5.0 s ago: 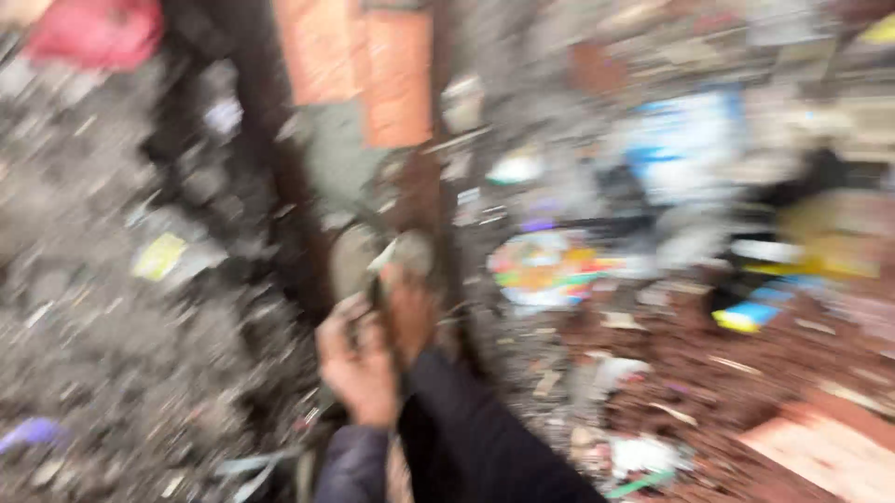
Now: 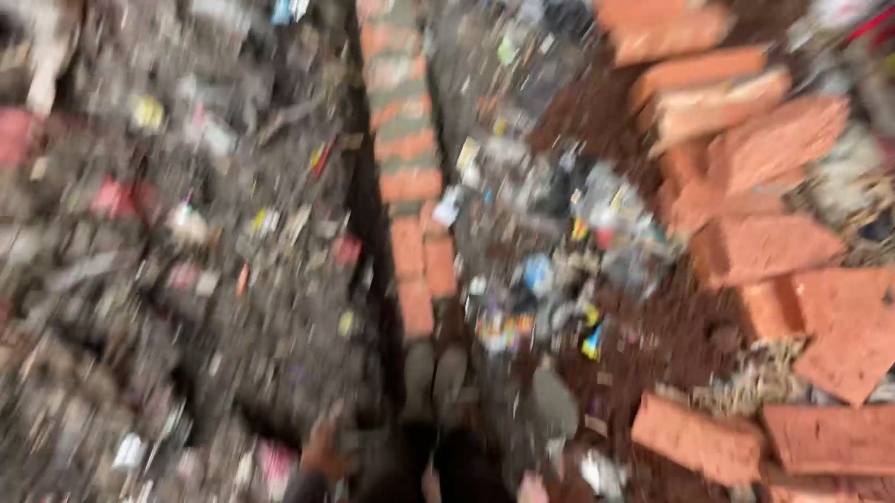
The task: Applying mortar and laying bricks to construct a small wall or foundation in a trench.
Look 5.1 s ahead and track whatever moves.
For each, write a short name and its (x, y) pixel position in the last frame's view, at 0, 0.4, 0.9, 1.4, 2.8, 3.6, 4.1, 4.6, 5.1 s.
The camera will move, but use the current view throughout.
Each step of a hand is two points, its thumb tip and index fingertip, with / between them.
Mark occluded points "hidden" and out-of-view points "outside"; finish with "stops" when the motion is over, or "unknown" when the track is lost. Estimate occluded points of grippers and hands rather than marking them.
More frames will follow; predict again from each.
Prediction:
metal masonry trowel: (555, 405) (580, 449) (606, 387) (530, 231) (467, 191) (471, 178) outside (548, 4) (610, 237)
orange half brick: hidden hidden hidden hidden (632, 153) (593, 404) stops
pair of red bricks: (664, 25) (664, 25) (664, 25) (664, 25) (664, 25) (664, 25) outside (597, 36) (671, 327)
left hand: (357, 433)/(335, 399) outside (327, 466)/(319, 464) (545, 301)/(545, 295) (483, 238)/(475, 241) (486, 224)/(476, 225) outside (570, 15)/(561, 16) (625, 281)/(598, 268)
right hand: (554, 480)/(576, 471) outside (592, 458)/(595, 447) (572, 313)/(578, 289) (660, 116)/(690, 98) (638, 207)/(648, 201) outside (644, 28)/(685, 5) (687, 298)/(730, 295)

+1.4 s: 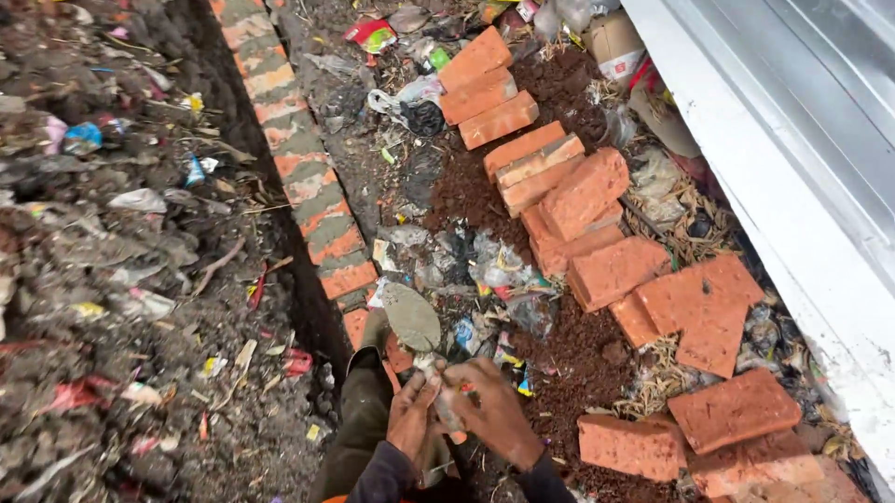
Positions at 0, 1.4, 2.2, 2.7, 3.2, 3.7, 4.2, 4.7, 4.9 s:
metal masonry trowel: (414, 324) (379, 275) (383, 260) (440, 38) (402, 117) (513, 277) (429, 271) (371, 243) (368, 237)
orange half brick: hidden (504, 213) (545, 419) stops
pair of red bricks: (488, 108) (488, 108) (488, 108) (508, 54) (452, 127) (583, 340) (508, 370) stops
red brick: (473, 57) (473, 57) (473, 57) (473, 57) (473, 57) (473, 57) (473, 57) (497, 34) (479, 52)
left hand: (439, 376)/(444, 366) (400, 314)/(394, 319) (403, 298)/(395, 301) (460, 78)/(445, 72) (422, 122)/(417, 121) (529, 316)/(510, 306) (452, 311)/(444, 310) (388, 285)/(385, 282) (387, 271)/(379, 264)
right hand: (452, 388)/(456, 365) (499, 200)/(519, 180) (517, 259)/(524, 251) (518, 61)/(543, 24) (477, 126)/(500, 106) (579, 318)/(608, 309) (524, 205)/(530, 200) (504, 24)/(523, 13) (506, 36)/(526, 24)

